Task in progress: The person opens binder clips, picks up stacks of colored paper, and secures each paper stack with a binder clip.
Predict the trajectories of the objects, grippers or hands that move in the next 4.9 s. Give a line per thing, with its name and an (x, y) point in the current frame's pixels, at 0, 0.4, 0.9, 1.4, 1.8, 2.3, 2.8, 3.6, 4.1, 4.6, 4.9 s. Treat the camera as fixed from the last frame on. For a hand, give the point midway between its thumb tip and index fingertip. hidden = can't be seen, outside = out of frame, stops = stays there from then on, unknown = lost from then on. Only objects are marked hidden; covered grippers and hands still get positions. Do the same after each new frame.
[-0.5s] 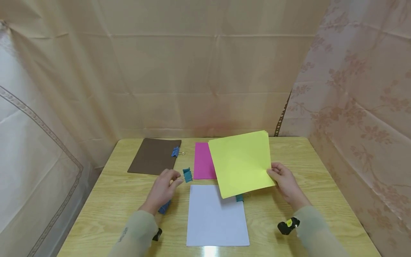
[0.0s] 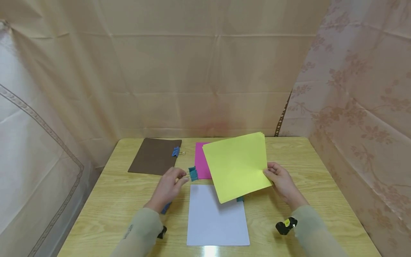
yellow paper stack: (237, 166) (235, 169) (234, 172) (233, 172) (231, 174) (229, 175) (229, 174) (228, 175) (229, 175) stops
teal binder clip: (193, 173) (197, 172) (200, 173) (201, 175) (201, 174) (200, 171) (199, 170) (198, 169) (199, 167) stops
left hand: (188, 177) (192, 176) (195, 177) (195, 179) (195, 177) (196, 174) (196, 172) (196, 171) (196, 168) (194, 167) (193, 166)
right hand: (263, 167) (261, 168) (259, 170) (260, 170) (258, 171) (256, 173) stops

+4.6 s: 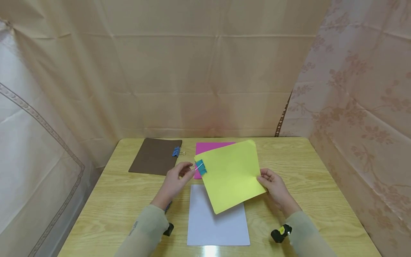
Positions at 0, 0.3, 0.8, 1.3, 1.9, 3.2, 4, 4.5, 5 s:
yellow paper stack: (231, 176) (232, 176) (233, 176) (238, 173) (245, 166) (260, 159) (268, 158) (271, 158) (273, 160)
teal binder clip: (201, 168) (202, 167) (203, 167) (207, 162) (216, 154) (232, 145) (242, 143) (246, 145) (248, 148)
left hand: (195, 167) (194, 166) (192, 168) (189, 169) (186, 172) (175, 179) (169, 182) (167, 184) (166, 185)
right hand: (257, 175) (258, 175) (260, 175) (263, 174) (270, 171) (283, 168) (292, 168) (295, 170) (296, 170)

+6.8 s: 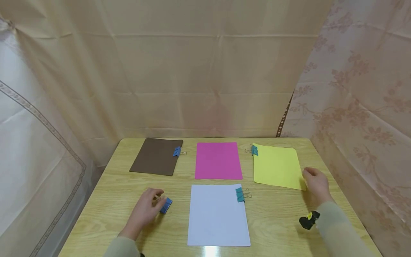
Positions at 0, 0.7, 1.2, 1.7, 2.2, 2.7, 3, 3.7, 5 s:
left hand: (166, 196) (165, 199) (164, 199) (162, 200) (162, 200) (160, 202) (160, 202) (160, 203) (163, 204)
right hand: (305, 169) (284, 164) (275, 170) (271, 177) stops

